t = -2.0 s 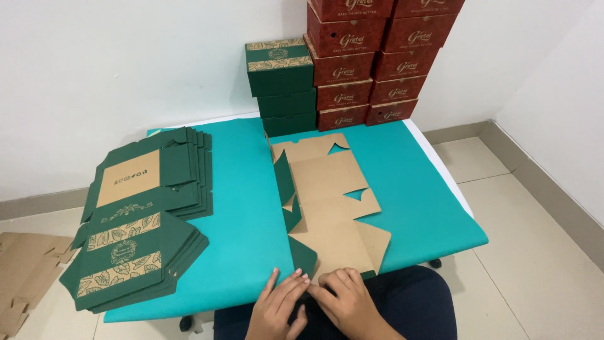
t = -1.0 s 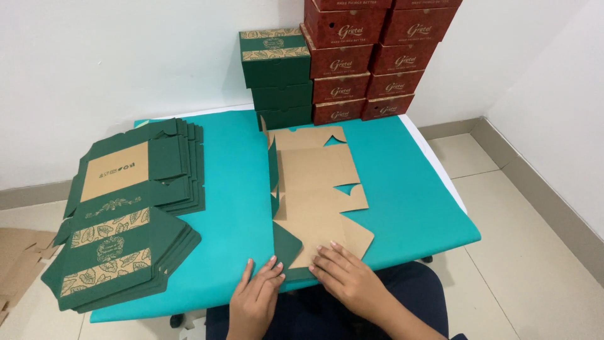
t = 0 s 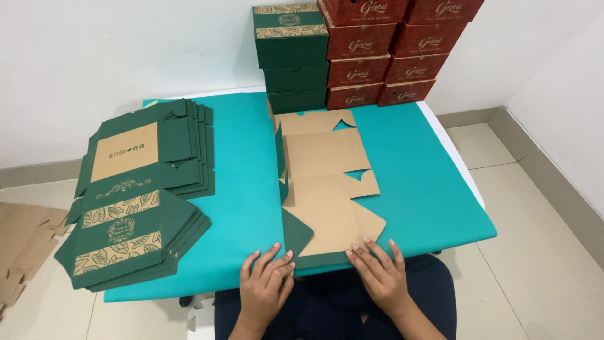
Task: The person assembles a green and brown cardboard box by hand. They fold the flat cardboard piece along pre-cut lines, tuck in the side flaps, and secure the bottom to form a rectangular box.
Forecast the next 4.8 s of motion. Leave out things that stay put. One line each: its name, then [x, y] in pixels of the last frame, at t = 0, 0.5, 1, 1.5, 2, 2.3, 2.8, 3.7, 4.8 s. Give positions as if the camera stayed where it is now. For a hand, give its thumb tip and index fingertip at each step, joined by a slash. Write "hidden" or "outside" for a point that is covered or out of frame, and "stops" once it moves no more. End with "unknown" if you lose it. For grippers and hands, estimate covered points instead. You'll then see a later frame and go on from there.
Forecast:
green and brown cardboard box: [323, 185] [323, 188] [356, 194] [366, 197] [356, 191] [357, 191] [357, 191] [352, 194] [338, 194]
left hand: [293, 269]/[293, 270] [282, 275]/[288, 270] [261, 212]/[251, 194] [289, 240]/[285, 213] [317, 273]/[298, 239] [329, 279]/[299, 238] [324, 278]/[305, 234] [315, 284]/[289, 237] [338, 275]/[314, 229]
right hand: [356, 264]/[348, 252] [380, 251]/[365, 234] [326, 262]/[326, 258] [310, 222]/[313, 209] [308, 234]/[307, 220] [321, 232]/[309, 215] [316, 260]/[313, 230] [353, 259]/[343, 239] [319, 222]/[331, 217]

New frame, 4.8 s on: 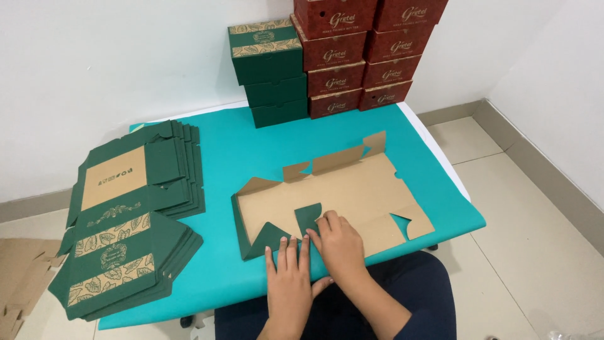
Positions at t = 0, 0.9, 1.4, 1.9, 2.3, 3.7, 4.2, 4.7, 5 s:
left hand: [333, 281]/[305, 237] [325, 278]/[306, 239] [331, 278]/[316, 234] [337, 289]/[315, 235] [339, 288]/[314, 236] [369, 275]/[336, 224] [400, 268]/[385, 214] [410, 274]/[396, 215] [412, 275]/[396, 210]
right hand: [309, 230]/[320, 224] [323, 260]/[323, 234] [320, 258]/[324, 231] [375, 262]/[372, 218] [361, 207]/[370, 192] [391, 228]/[384, 208] [432, 227]/[419, 207] [442, 241]/[426, 224] [451, 236]/[439, 224]

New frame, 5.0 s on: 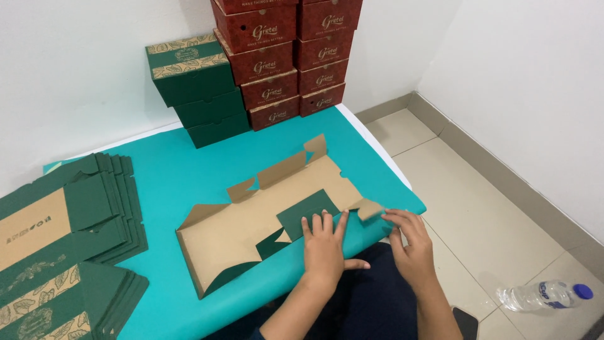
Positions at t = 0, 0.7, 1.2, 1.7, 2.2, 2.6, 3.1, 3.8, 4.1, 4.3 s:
green and brown cardboard box: [274, 212] [276, 211] [278, 210] [264, 201] [266, 195] stops
left hand: [370, 268]/[346, 209] [369, 263]/[342, 212] [346, 273]/[335, 230] [290, 219]/[295, 204] [300, 207]/[300, 203] [301, 209]/[303, 204] [304, 209]/[308, 202] stops
right hand: [395, 226]/[383, 217] [359, 216]/[346, 208] [364, 205]/[368, 180] [324, 204]/[318, 189] [328, 192]/[324, 184] [332, 191]/[328, 186] stops

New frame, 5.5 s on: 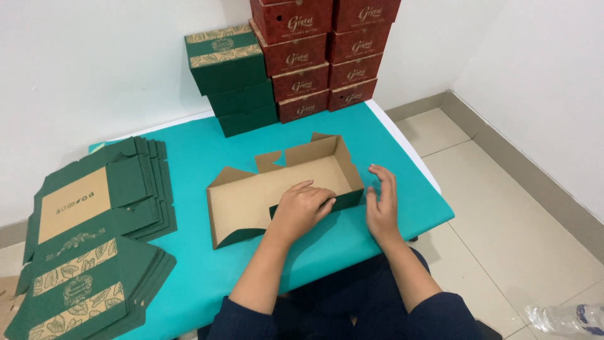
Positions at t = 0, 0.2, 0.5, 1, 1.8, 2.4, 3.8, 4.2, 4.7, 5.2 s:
green and brown cardboard box: [288, 189] [286, 188] [284, 187] [286, 191] [288, 180] [283, 181] [306, 168] [292, 172] [302, 177] [304, 177]
left hand: [334, 201]/[333, 197] [332, 200]/[332, 194] [282, 221]/[277, 206] [285, 223]/[286, 229] [303, 205]/[299, 213] [302, 208]/[298, 217] [322, 200]/[321, 196] [314, 206]/[315, 202] [310, 216]/[312, 207] [306, 219]/[309, 213]
right hand: [374, 187]/[369, 170] [349, 196]/[342, 188] [345, 195]/[341, 191] [343, 197]/[347, 195] [348, 197]/[343, 191] [348, 200]/[346, 197] [343, 197]/[336, 195] [338, 203]/[331, 201] [330, 209]/[325, 207] [331, 207]/[321, 202]

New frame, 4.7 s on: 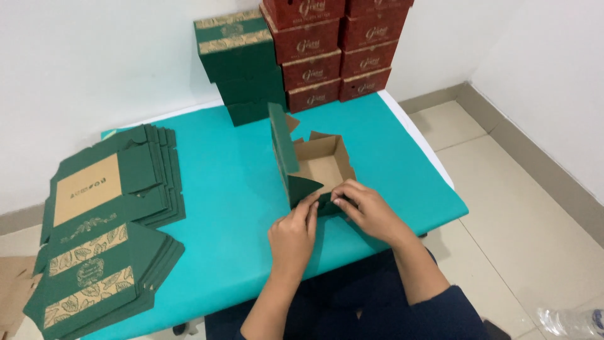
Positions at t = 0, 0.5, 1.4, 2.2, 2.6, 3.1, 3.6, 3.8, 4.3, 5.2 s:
green and brown cardboard box: [310, 167] [311, 168] [310, 169] [305, 175] [293, 170] [317, 156] [314, 158] [313, 158] [322, 155] [316, 155]
left hand: [316, 207]/[319, 198] [312, 210]/[315, 204] [322, 212]/[312, 204] [277, 203]/[273, 179] [317, 227]/[300, 183] [316, 196]/[313, 191] [315, 196]/[312, 191] [316, 198]/[314, 192] [316, 198]/[313, 193] [308, 194]/[309, 185]
right hand: [337, 201]/[331, 199] [338, 198]/[328, 193] [333, 205]/[324, 200] [361, 203]/[346, 192] [337, 208]/[320, 187] [343, 187]/[343, 181] [338, 182]/[334, 176] [335, 188]/[326, 183] [340, 192]/[328, 182] [339, 192]/[326, 183]

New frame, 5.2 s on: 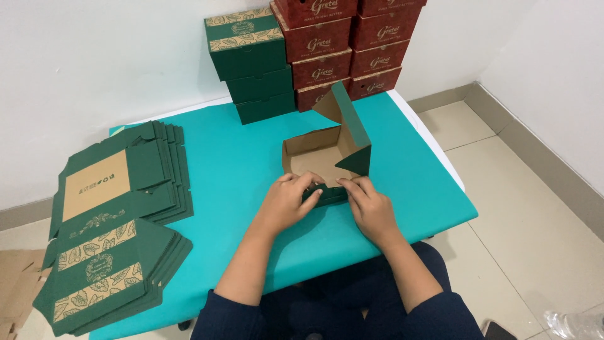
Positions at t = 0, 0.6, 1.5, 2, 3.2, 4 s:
green and brown cardboard box: [328, 154] [329, 155] [327, 175] [333, 179] [337, 186] [338, 187]
left hand: [320, 193]/[321, 184] [328, 194]/[327, 194] [289, 173]/[287, 145] [279, 160]/[293, 146] [301, 179]/[297, 142] [302, 180]/[298, 143]
right hand: [350, 191]/[338, 182] [350, 191]/[339, 181] [378, 175]/[369, 182] [366, 162]/[377, 143] [373, 176]/[369, 148] [382, 177]/[372, 149]

